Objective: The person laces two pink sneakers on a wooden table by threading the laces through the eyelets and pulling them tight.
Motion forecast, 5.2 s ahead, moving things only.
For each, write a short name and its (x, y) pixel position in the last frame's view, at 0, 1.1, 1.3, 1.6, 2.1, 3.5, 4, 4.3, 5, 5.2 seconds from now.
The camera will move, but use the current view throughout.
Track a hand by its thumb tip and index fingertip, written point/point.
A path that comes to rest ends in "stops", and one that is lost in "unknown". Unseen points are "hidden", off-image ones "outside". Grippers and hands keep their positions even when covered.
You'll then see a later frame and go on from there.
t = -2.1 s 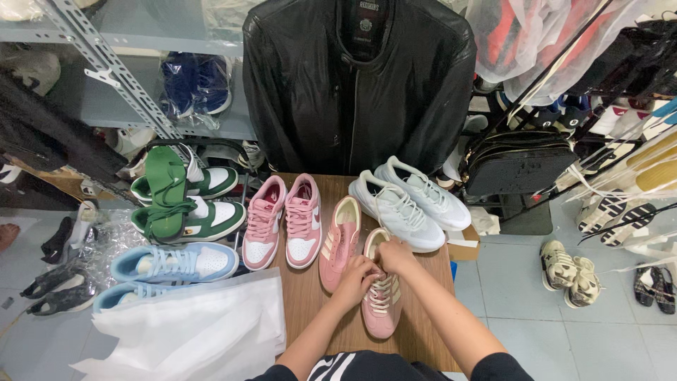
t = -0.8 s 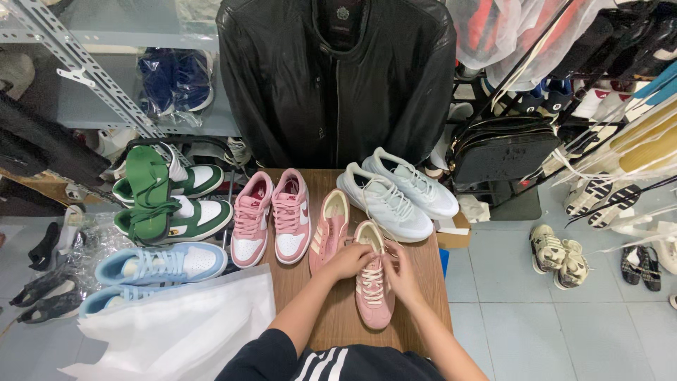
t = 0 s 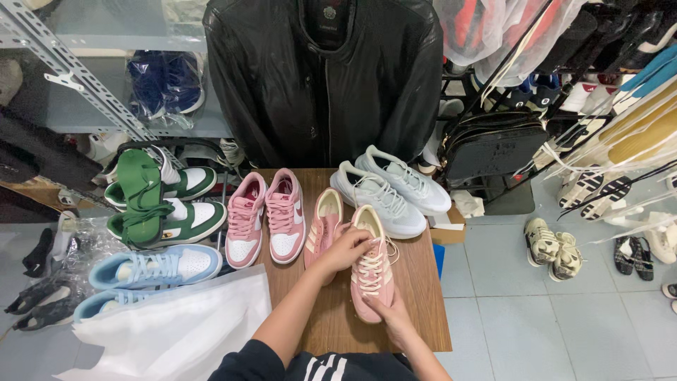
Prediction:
pink suede sneaker with cream stripes: (371, 270) (448, 264) (435, 264) (415, 270) (387, 280) (345, 281) stops
pink suede sneaker with cream stripes: (324, 230) (324, 230) (324, 230) (324, 230) (324, 236) (324, 259) stops
cream shoelace: hidden (361, 272) (335, 292) (255, 265) (280, 293) stops
left hand: (371, 245)/(369, 248) (366, 282)/(365, 276) (319, 272)/(328, 269) (248, 259)/(255, 262) (339, 271)/(298, 256) (346, 298)/(308, 290) stops
right hand: (367, 297)/(380, 276) (429, 301)/(437, 280) (421, 300)/(430, 279) (409, 305)/(417, 283) (401, 314)/(405, 288) (325, 243)/(333, 240) (324, 230)/(329, 221) (332, 223)/(334, 221) (344, 233)/(343, 224) (321, 231)/(328, 221)

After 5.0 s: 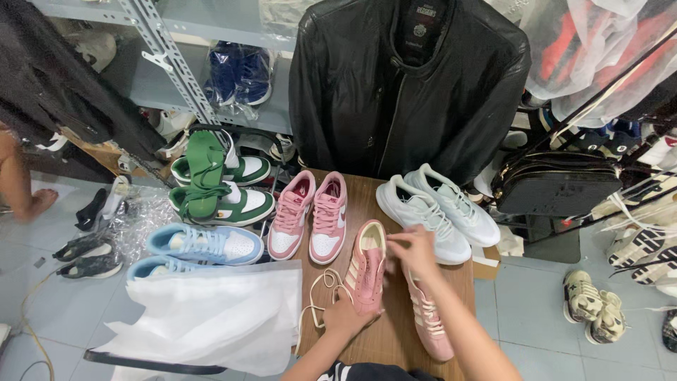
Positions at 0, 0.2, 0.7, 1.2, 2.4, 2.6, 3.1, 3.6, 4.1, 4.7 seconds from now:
cream shoelace: (320, 294) (320, 294) (320, 294) (330, 298) (334, 274) (341, 271) (343, 274) (346, 268) (369, 300) (379, 265)
left hand: (381, 314)/(342, 298) (382, 313)/(342, 297) (377, 312)/(341, 298) (342, 254)/(336, 243) (354, 226)/(354, 226) (351, 240)/(348, 240) (346, 250)/(345, 245) (362, 240)/(362, 235) (383, 262)/(393, 253) (277, 215)/(290, 213)
right hand: (390, 246)/(390, 237) (366, 239)/(373, 231) (367, 237)/(369, 237) (428, 235)/(422, 233) (383, 245)/(385, 243) (365, 239)/(373, 234) (380, 240)/(381, 238) (495, 239)/(478, 241) (394, 275)/(390, 260) (461, 305)/(459, 312)

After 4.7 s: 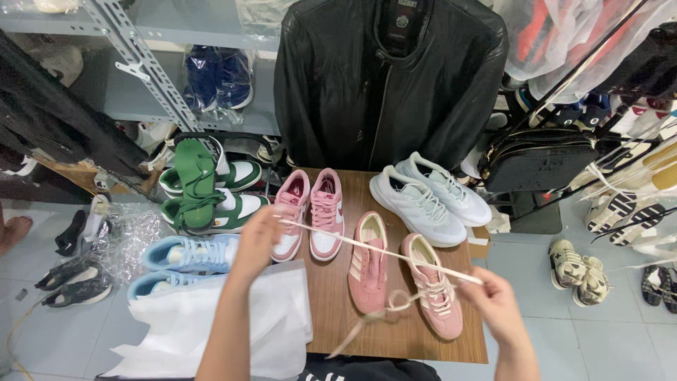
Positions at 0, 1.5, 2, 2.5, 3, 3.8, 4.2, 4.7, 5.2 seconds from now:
cream shoelace: (386, 254) (337, 286) (368, 293) (354, 290) (347, 291) (321, 289) stops
left hand: (277, 217)/(290, 213) (408, 290)/(411, 282) (365, 288)/(361, 292) (340, 286)/(336, 289) (325, 292)/(321, 296) (367, 289)/(370, 272) (377, 292)/(374, 271) (378, 293)/(375, 281) (381, 288)/(378, 280)
right hand: (465, 284)/(463, 290) (407, 299)/(414, 301) (406, 305)/(403, 306) (404, 293)/(406, 304) (403, 293)/(400, 283) (384, 291)/(389, 288) (384, 292)/(390, 287) (379, 295)/(380, 282) (385, 291)/(384, 269)

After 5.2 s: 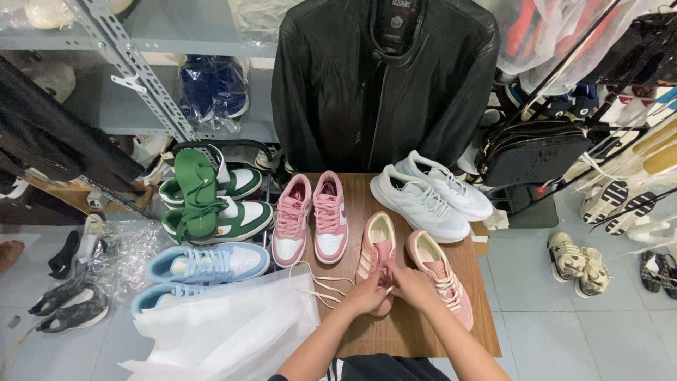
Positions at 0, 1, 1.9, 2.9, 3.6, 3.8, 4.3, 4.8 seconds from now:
pink suede sneaker with cream stripes: (377, 261) (377, 263) (376, 266) (377, 265) (378, 272) (378, 277) (379, 271) (381, 267)
cream shoelace: (330, 290) (353, 303) (350, 304) (334, 289) (350, 300) (359, 306) (355, 286) (415, 256)
left hand: (387, 288)/(384, 280) (378, 289)/(379, 283) (382, 282)/(384, 289) (385, 283)/(383, 285) (372, 180)/(371, 180) (401, 241)/(380, 198) (388, 326)/(372, 273) (388, 315)/(369, 290)
right hand: (392, 291)/(389, 268) (386, 298)/(388, 278) (390, 293)/(386, 277) (388, 295)/(388, 280) (384, 288)/(393, 283) (389, 279)/(388, 279) (415, 255)/(406, 261) (514, 177)/(510, 166)

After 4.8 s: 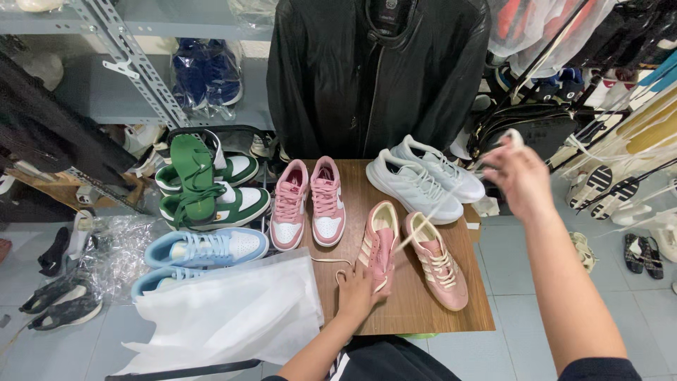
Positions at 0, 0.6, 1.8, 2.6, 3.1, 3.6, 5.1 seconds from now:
cream shoelace: (411, 236) (376, 263) (385, 244) (360, 270) (333, 304) (334, 308) (337, 312)
left hand: (387, 295)/(367, 273) (369, 261)/(370, 266) (335, 234)/(338, 224) (349, 254)/(350, 248) (363, 268)/(358, 267) (361, 275)/(359, 274) (363, 275)/(359, 271)
right hand: (505, 155)/(501, 145) (377, 289)/(379, 274) (441, 264)/(431, 266) (381, 281)/(378, 294) (379, 262)/(378, 256) (379, 274)/(376, 269) (375, 273)/(373, 268)

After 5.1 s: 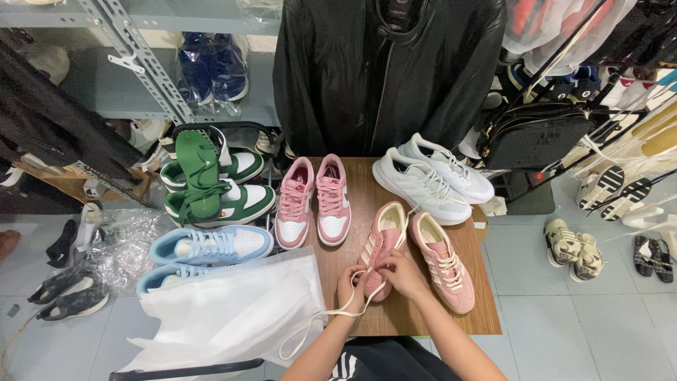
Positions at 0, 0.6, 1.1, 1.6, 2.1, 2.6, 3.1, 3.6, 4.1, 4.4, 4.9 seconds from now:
cream shoelace: (341, 311) (339, 308) (348, 287) (351, 272) (348, 271) (349, 270) (350, 272) (361, 257) (373, 245) (368, 254) (370, 253)
left hand: (368, 274)/(364, 270) (361, 264)/(360, 264) (379, 256)/(361, 263) (381, 253)/(369, 264) (378, 259)/(368, 256) (376, 261)/(370, 249) (377, 264)/(367, 266) (376, 265)/(362, 257) (367, 239)/(357, 216) (365, 217)/(378, 223) (369, 236)/(382, 240)
right hand: (380, 273)/(378, 268) (378, 273)/(377, 269) (380, 273)/(379, 264) (378, 276)/(374, 266) (378, 274)/(378, 263) (383, 267)/(382, 263) (384, 267)/(383, 262) (415, 201)/(415, 200) (386, 209)/(386, 204) (397, 218)/(401, 218) (396, 232)/(400, 226)

